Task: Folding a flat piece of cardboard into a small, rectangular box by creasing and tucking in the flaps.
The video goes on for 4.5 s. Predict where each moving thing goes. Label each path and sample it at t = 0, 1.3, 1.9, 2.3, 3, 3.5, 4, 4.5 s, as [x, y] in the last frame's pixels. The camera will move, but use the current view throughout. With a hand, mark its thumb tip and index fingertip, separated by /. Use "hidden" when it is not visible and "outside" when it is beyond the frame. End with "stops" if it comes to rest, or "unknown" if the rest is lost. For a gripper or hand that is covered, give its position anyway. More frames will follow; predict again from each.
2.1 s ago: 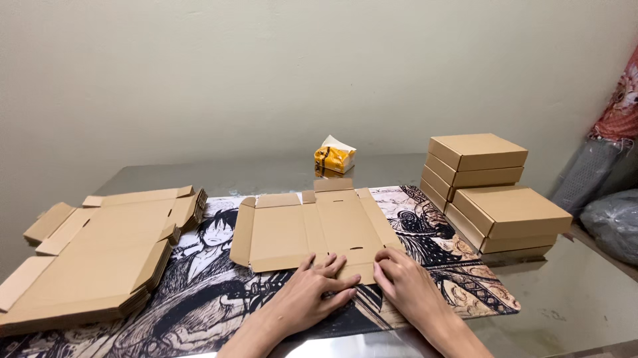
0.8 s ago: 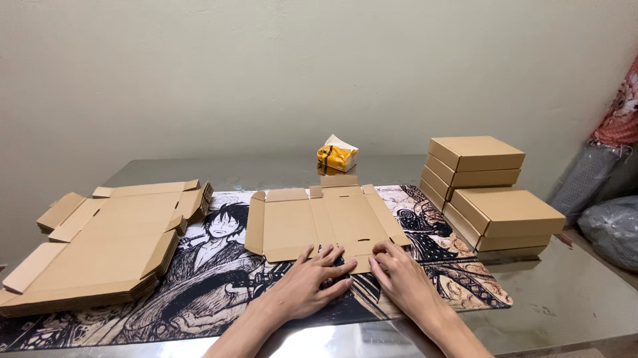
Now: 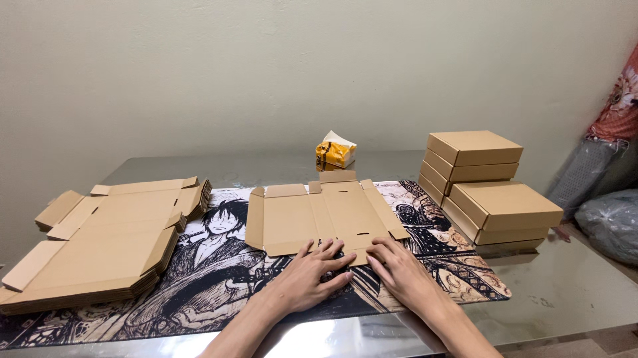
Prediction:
flat die-cut cardboard box blank: [322, 219] [344, 223] [347, 221] stops
left hand: [351, 280]/[357, 260] [362, 282]/[369, 263] [313, 289]/[313, 258] [317, 292]/[317, 259] [319, 290]/[319, 259] [320, 291]/[320, 259] [321, 293]/[323, 260] [334, 311]/[336, 277]

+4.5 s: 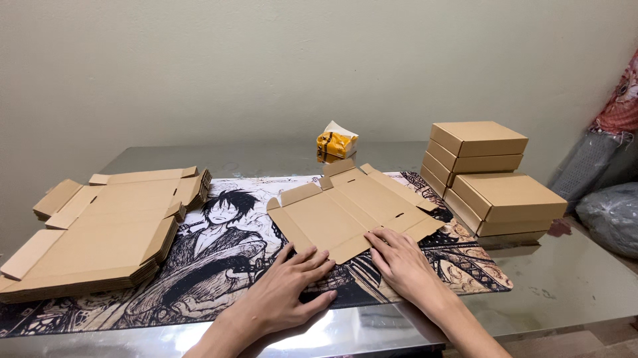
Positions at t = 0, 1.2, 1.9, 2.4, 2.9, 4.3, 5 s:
flat die-cut cardboard box blank: [351, 210] [335, 210] [329, 213] [330, 215] [321, 216] [334, 210] [338, 210]
left hand: [335, 301]/[337, 268] [353, 328]/[364, 280] [359, 336]/[368, 283] [355, 313]/[359, 278] [359, 319]/[359, 277] [324, 274]/[316, 267] [325, 280]/[325, 280]
right hand: [372, 256]/[366, 239] [376, 262]/[357, 243] [374, 260]/[360, 254] [367, 261]/[365, 235] [372, 263]/[364, 246] [382, 261]/[393, 265] [386, 256]/[401, 275]

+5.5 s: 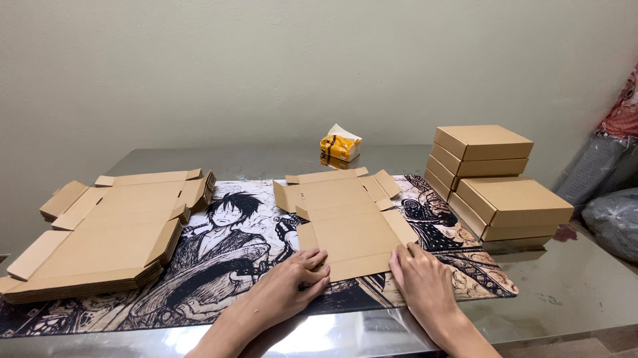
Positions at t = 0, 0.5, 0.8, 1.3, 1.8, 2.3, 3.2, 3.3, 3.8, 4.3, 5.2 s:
flat die-cut cardboard box blank: [342, 214] [342, 213] [342, 213] [341, 214] [342, 214] [342, 214] [356, 226] [356, 226] [355, 227] [353, 230] [350, 235]
left hand: [331, 283]/[323, 290] [331, 287]/[328, 284] [334, 286]/[321, 291] [334, 287]/[324, 290] [334, 287]/[327, 287] [342, 299]/[337, 291] [348, 293]/[330, 302] [348, 292]/[327, 304] [344, 293]/[335, 280] [330, 285]/[328, 255] [342, 300]/[331, 261]
right hand: [396, 260]/[401, 264] [388, 264]/[391, 261] [383, 264]/[386, 259] [373, 268]/[377, 267] [364, 276]/[358, 266] [356, 282]/[351, 270] [384, 261]/[380, 244] [388, 258]/[388, 239] [385, 261]/[391, 238] [378, 262]/[385, 242] [370, 284]/[372, 242]

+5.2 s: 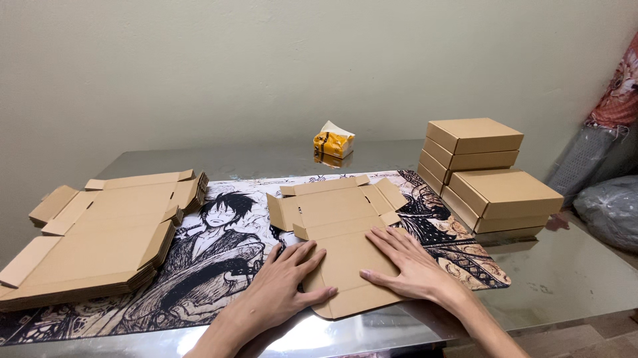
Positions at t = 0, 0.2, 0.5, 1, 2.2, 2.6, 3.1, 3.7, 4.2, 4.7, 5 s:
flat die-cut cardboard box blank: [344, 232] [344, 231] [344, 235] [345, 236] [350, 238] [351, 238] [350, 239] [349, 237] [346, 235] [325, 228] [329, 227]
left hand: [337, 296]/[326, 258] [336, 296]/[326, 257] [345, 303]/[328, 271] [345, 305]/[330, 255] [338, 296]/[337, 269] [338, 296]/[338, 268] [337, 296]/[340, 262] [342, 296]/[339, 268] [345, 299]/[340, 263] [336, 291]/[338, 273] [335, 289]/[330, 267]
right hand: [365, 279]/[367, 238] [363, 273]/[369, 235] [367, 262]/[364, 239] [363, 264]/[372, 238] [364, 268]/[361, 244] [358, 269]/[357, 248] [354, 277]/[343, 251] [371, 251]/[380, 228] [368, 247]/[368, 226] [333, 223]/[340, 208] [338, 224]/[332, 208]

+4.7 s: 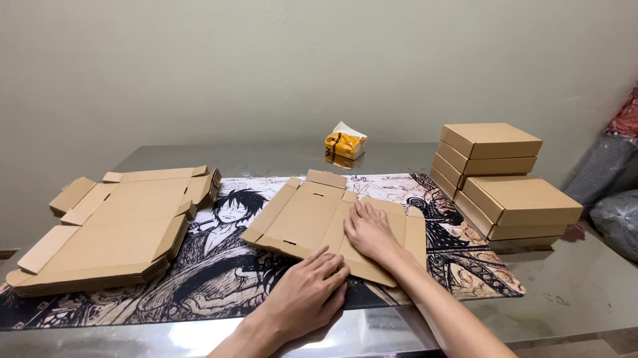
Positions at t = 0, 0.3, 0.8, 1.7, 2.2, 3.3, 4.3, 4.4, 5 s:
flat die-cut cardboard box blank: [337, 229] [341, 228] [341, 227] [344, 229] [347, 229] [351, 226] stops
left hand: [348, 292]/[349, 275] [346, 291]/[342, 268] [346, 294]/[343, 264] [346, 294]/[346, 264] [351, 299]/[354, 265] stops
right hand: [345, 225]/[352, 209] [349, 225]/[344, 209] [347, 225]/[352, 210] [383, 268]/[378, 220] [402, 243]/[398, 220] [385, 215]/[396, 201] stops

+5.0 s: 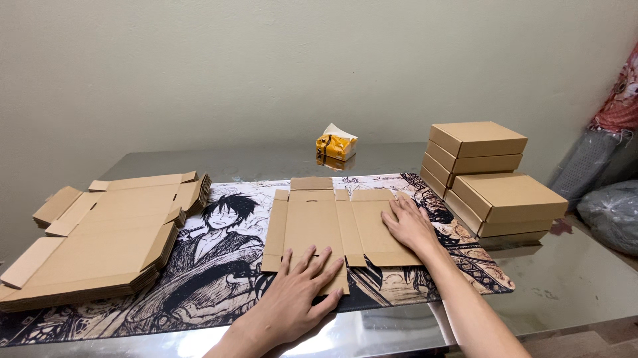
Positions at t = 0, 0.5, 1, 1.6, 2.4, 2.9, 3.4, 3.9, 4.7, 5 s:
flat die-cut cardboard box blank: [347, 228] [347, 228] [347, 228] [347, 228] [347, 227] [349, 227] [349, 227] [349, 227] [362, 230] [363, 230]
left hand: [341, 299]/[345, 263] [341, 299]/[345, 264] [342, 299]/[345, 263] [341, 299]/[345, 263] [344, 296]/[333, 255] [340, 295]/[331, 256] [341, 296]/[333, 256] [341, 292]/[339, 258] [315, 221]/[304, 210] [320, 222]/[305, 209]
right hand: [381, 215]/[390, 201] [380, 215]/[390, 201] [381, 215]/[390, 201] [381, 215]/[390, 201] [383, 215]/[393, 200] [370, 217]/[374, 205] [342, 226]/[346, 209] [335, 222]/[340, 204] [352, 222]/[356, 211] [347, 224]/[350, 212]

